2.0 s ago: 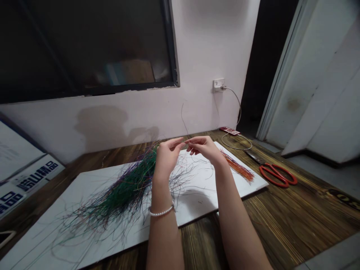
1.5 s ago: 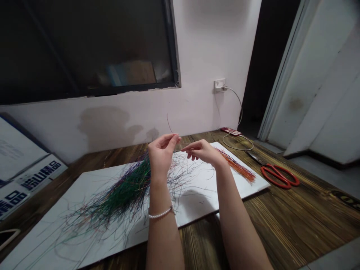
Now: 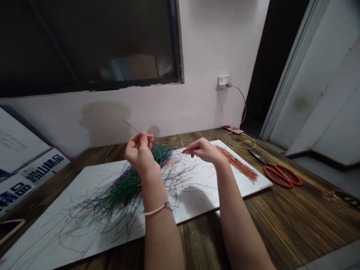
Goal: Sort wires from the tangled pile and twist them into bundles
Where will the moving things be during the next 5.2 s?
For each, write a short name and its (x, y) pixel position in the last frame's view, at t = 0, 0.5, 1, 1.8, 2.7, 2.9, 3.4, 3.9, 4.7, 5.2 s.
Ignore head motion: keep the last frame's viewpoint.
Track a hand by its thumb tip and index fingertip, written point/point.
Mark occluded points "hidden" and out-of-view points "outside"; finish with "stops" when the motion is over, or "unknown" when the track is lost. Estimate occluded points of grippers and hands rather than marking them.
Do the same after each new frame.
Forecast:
small bunch of thin green wires: (147, 138) (149, 137) (155, 140) (187, 146) (183, 149) (182, 148) (186, 147) (185, 147) (169, 149) (155, 147)
left hand: (145, 133)/(145, 134) (149, 132)/(147, 134) (154, 133)/(152, 133) (188, 145)/(187, 145) (173, 155)/(169, 149) (174, 149)/(164, 136) (182, 144)/(167, 123) (186, 140)/(179, 125) (158, 139)/(145, 127) (142, 144)/(120, 123)
right hand: (187, 153)/(182, 155) (195, 156)/(183, 158) (191, 157)/(187, 159) (186, 151)/(183, 152) (196, 148)/(195, 151) (193, 147)/(193, 151) (191, 142)/(192, 148) (187, 148)/(187, 152) (182, 162)/(186, 166) (190, 158)/(192, 163)

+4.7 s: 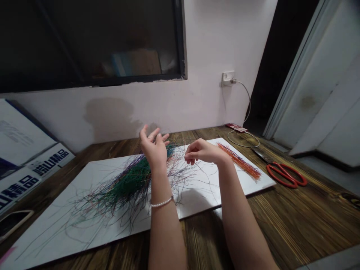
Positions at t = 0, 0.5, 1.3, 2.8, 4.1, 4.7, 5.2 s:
small bunch of thin green wires: (172, 146) (157, 144) (150, 135) (186, 145) (185, 138) (185, 136) (198, 122)
left hand: (160, 136)/(147, 123) (145, 139)/(123, 118) (150, 138)/(143, 123) (185, 148)/(187, 146) (185, 138)/(186, 139) (186, 138)/(184, 138) (188, 135)/(183, 125)
right hand: (184, 158)/(188, 163) (192, 155)/(195, 160) (196, 169)/(191, 170) (196, 142)/(193, 143) (186, 137)/(187, 134) (186, 133)/(190, 132) (202, 123)/(206, 124)

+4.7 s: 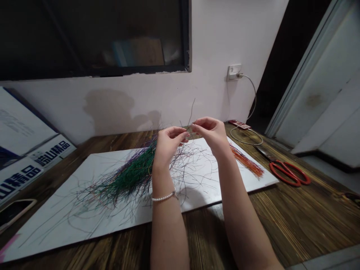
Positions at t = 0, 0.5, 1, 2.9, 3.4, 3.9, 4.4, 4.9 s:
small bunch of thin green wires: (189, 130) (204, 115) (186, 124) (171, 115) (99, 131) (27, 150) (136, 124) (164, 123)
single thin green wire: hidden hidden hidden hidden hidden (164, 134) (183, 128) (175, 129)
left hand: (190, 132)/(188, 132) (193, 129)/(187, 119) (187, 119)/(186, 137) (164, 112)/(178, 118) (96, 127)/(109, 132) (30, 145)/(47, 151) (136, 122)/(140, 126) (165, 119)/(165, 123)
right hand: (191, 126)/(194, 125) (208, 116)/(212, 117) (190, 125)/(196, 124) (140, 178)/(133, 182) unknown

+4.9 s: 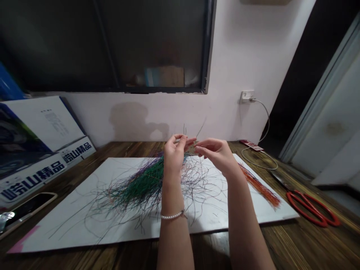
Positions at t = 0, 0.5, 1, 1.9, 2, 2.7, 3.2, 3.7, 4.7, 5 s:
small bunch of thin green wires: (185, 138) (187, 137) (192, 140) (211, 141) (211, 141) (228, 144) (241, 149) (153, 134) (151, 139) (168, 142)
left hand: (187, 134)/(186, 138) (191, 134)/(188, 136) (194, 138)/(189, 135) (214, 142)/(216, 141) (215, 143)/(216, 146) (229, 145)/(228, 154) (243, 149)/(238, 159) (154, 130)/(161, 136) (153, 134)/(155, 140) (170, 138)/(172, 143)
right hand: (196, 149)/(195, 149) (195, 159)/(190, 158) (192, 153)/(191, 150) (207, 142)/(200, 143) (208, 142)/(202, 144) (239, 130)/(234, 134) (243, 132)/(240, 133) (189, 155)/(181, 154) (191, 159)/(182, 155) (195, 153)/(185, 145)

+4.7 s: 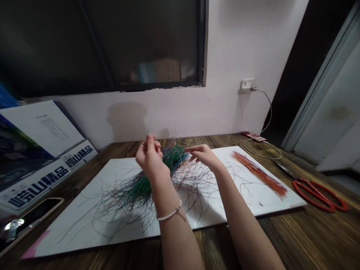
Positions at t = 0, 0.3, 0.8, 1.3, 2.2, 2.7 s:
small bunch of thin green wires: (150, 137) (169, 139) (174, 135) (192, 136) (186, 129) (183, 127)
left hand: (152, 131)/(155, 138) (171, 135)/(172, 140) (177, 131)/(176, 136) (194, 134)/(195, 136) (190, 128)/(191, 130) (186, 125)/(187, 127)
right hand: (193, 154)/(184, 151) (197, 149)/(187, 141) (193, 154)/(183, 153) (198, 154)/(198, 150) (196, 148)/(197, 147) (190, 145)/(193, 150)

